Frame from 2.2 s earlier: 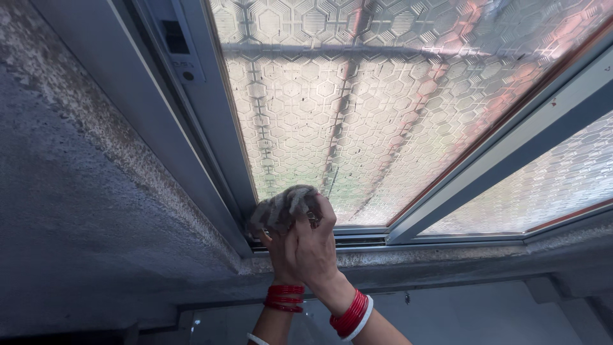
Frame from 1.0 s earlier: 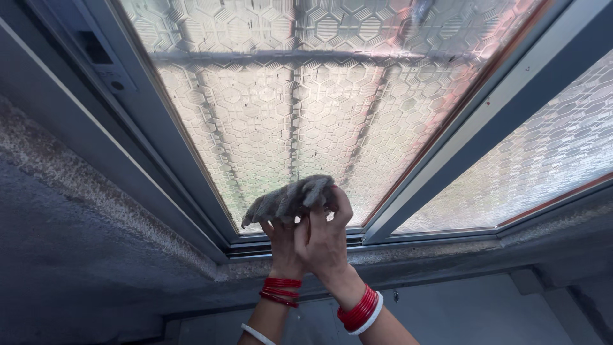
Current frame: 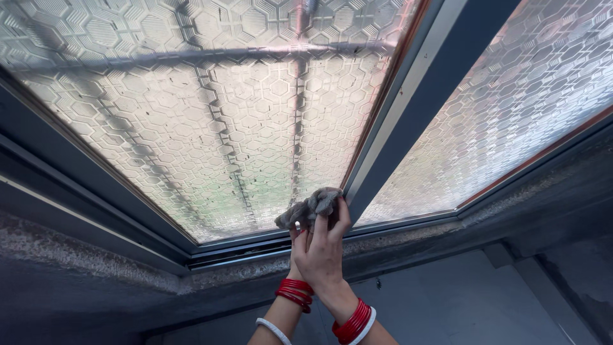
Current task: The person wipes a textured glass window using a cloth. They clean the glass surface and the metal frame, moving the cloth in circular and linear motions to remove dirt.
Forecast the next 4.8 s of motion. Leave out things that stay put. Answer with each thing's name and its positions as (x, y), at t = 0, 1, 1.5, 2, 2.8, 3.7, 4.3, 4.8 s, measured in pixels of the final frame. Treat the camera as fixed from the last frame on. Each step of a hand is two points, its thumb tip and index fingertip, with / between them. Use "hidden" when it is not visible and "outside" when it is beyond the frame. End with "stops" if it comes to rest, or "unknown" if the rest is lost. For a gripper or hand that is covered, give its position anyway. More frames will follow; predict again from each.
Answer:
grey cleaning cloth: (309, 208) (356, 193) (341, 216) (328, 225) (281, 245) (235, 253) (212, 255) (268, 248)
left hand: (321, 235)/(321, 214) (347, 214)/(339, 197) (340, 228)/(332, 213) (327, 238)/(325, 221) (273, 254)/(272, 243) (236, 265)/(234, 261) (210, 273)/(204, 253) (274, 262)/(268, 245)
right hand: (304, 228)/(326, 195) (360, 211)/(381, 187) (342, 230)/(354, 215) (333, 242)/(334, 228) (295, 268)/(291, 253) (257, 275)/(252, 262) (226, 283)/(221, 267) (285, 267)/(280, 251)

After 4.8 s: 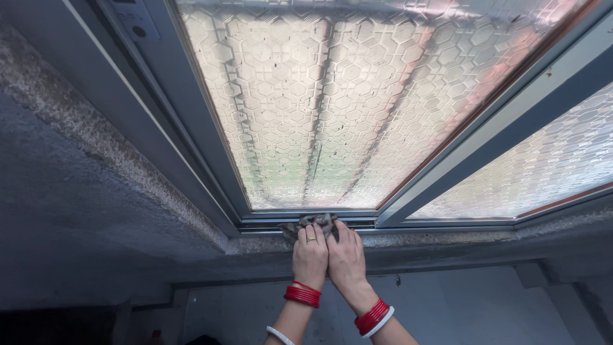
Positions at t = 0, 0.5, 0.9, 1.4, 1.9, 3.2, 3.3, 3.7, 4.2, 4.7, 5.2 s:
grey cleaning cloth: (314, 225) (267, 225) (314, 225) (280, 226) (334, 225) (341, 222) (337, 223) (342, 224) (372, 227) (410, 231) (415, 231)
left hand: (318, 240)/(314, 222) (261, 243)/(254, 226) (318, 240)/(311, 223) (278, 235)/(263, 222) (338, 241)/(330, 223) (343, 245)/(340, 223) (341, 244)/(337, 223) (347, 251)/(339, 224) (373, 248)/(371, 230) (402, 256)/(410, 233) (409, 266)/(410, 234)
right hand: (329, 246)/(327, 230) (286, 255)/(274, 230) (337, 248)/(334, 226) (301, 255)/(291, 232) (352, 248)/(353, 230) (360, 246)/(358, 227) (356, 246)/(355, 227) (364, 250)/(359, 229) (384, 247)/(394, 226) (422, 237)/(427, 226) (422, 235)/(434, 226)

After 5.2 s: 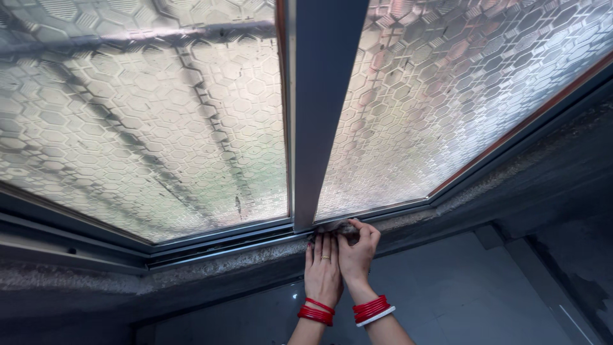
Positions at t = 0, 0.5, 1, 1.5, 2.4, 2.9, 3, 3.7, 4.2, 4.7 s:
grey cleaning cloth: (335, 229) (267, 244) (191, 251) (241, 242) (255, 237) (271, 239) (278, 237) (332, 232) (324, 235) (269, 238)
left hand: (337, 265)/(331, 234) (283, 267)/(266, 245) (197, 269)/(173, 258) (244, 264)/(233, 247) (256, 269)/(249, 242) (275, 269)/(270, 242) (288, 266)/(278, 242) (340, 268)/(331, 237) (329, 268)/(319, 239) (279, 258)/(262, 241)
right hand: (340, 232)/(351, 222) (272, 259)/(275, 235) (205, 282)/(188, 260) (255, 263)/(250, 241) (260, 254)/(264, 236) (286, 253)/(281, 243) (292, 253)/(288, 244) (351, 243)/(348, 233) (340, 248)/(338, 236) (283, 260)/(278, 243)

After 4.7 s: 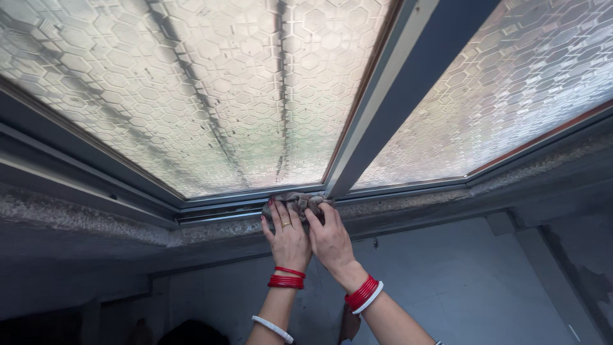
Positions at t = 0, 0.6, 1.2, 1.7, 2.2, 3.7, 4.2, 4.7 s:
grey cleaning cloth: (297, 204) (230, 211) (213, 210) (275, 204) (218, 211) (296, 201) (336, 206) (368, 201)
left hand: (305, 225)/(288, 207) (239, 228)/(217, 212) (215, 233)/(200, 215) (279, 227)/(268, 207) (223, 225)/(205, 212) (294, 224)/(286, 205) (346, 227)/(335, 209) (387, 227)/(361, 202)
right hand: (312, 227)/(308, 209) (254, 241)/(239, 216) (222, 239)/(213, 217) (290, 229)/(284, 208) (237, 239)/(224, 218) (310, 221)/(306, 208) (360, 219)/(356, 211) (390, 214)/(386, 204)

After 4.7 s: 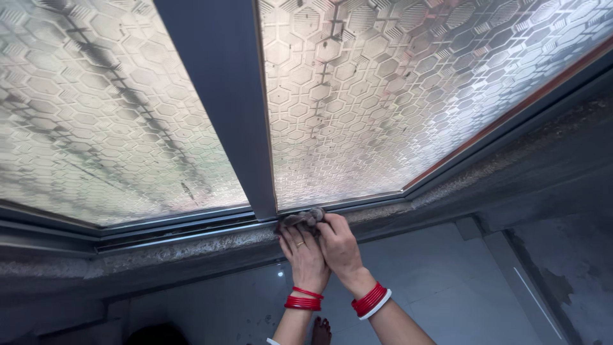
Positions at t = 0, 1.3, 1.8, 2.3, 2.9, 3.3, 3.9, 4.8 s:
grey cleaning cloth: (303, 219) (142, 236) (108, 235) (149, 228) (134, 235) (124, 240) (105, 229) (40, 208)
left hand: (326, 245)/(297, 221) (154, 255)/(141, 234) (144, 250)/(118, 234) (182, 243)/(162, 226) (177, 244)/(159, 226) (126, 247)/(121, 240) (102, 223)/(95, 221) (58, 219)/(42, 219)
right hand: (322, 233)/(318, 223) (160, 261)/(146, 249) (132, 250)/(97, 232) (179, 250)/(156, 226) (141, 250)/(123, 233) (142, 252)/(131, 240) (112, 225)/(93, 214) (50, 221)/(38, 221)

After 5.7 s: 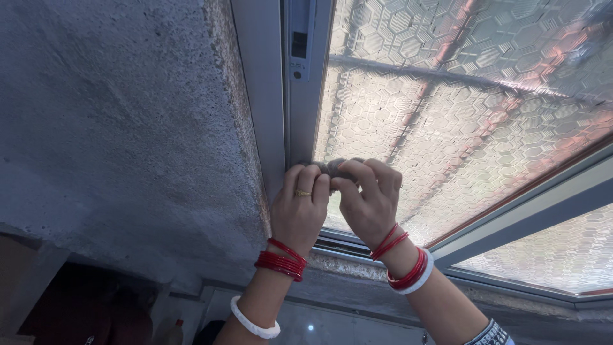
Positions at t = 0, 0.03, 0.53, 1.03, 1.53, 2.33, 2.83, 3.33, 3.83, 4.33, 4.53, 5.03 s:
grey cleaning cloth: (333, 169) (333, 164) (342, 146) (347, 129) (350, 106) (354, 92) (363, 74) (404, 52) (451, 79) (501, 108) (577, 56) (521, 148)
left hand: (327, 182)/(322, 175) (328, 178)/(323, 171) (332, 168)/(331, 149) (336, 150)/(336, 124) (342, 131)/(343, 102) (348, 117)/(348, 86) (353, 106)/(356, 74) (384, 88)/(398, 46) (429, 112)/(460, 75) (482, 135)/(516, 105) (542, 103)/(597, 57) (502, 176)/(539, 151)
right hand: (339, 178)/(335, 181) (341, 174)/(337, 177) (349, 164)/(341, 155) (351, 146)/(344, 136) (357, 128)/(349, 115) (363, 116)/(355, 102) (367, 99)/(364, 84) (412, 75)/(411, 55) (454, 104)/(457, 83) (482, 143)/(500, 111) (527, 101)/(586, 59) (470, 177)/(524, 153)

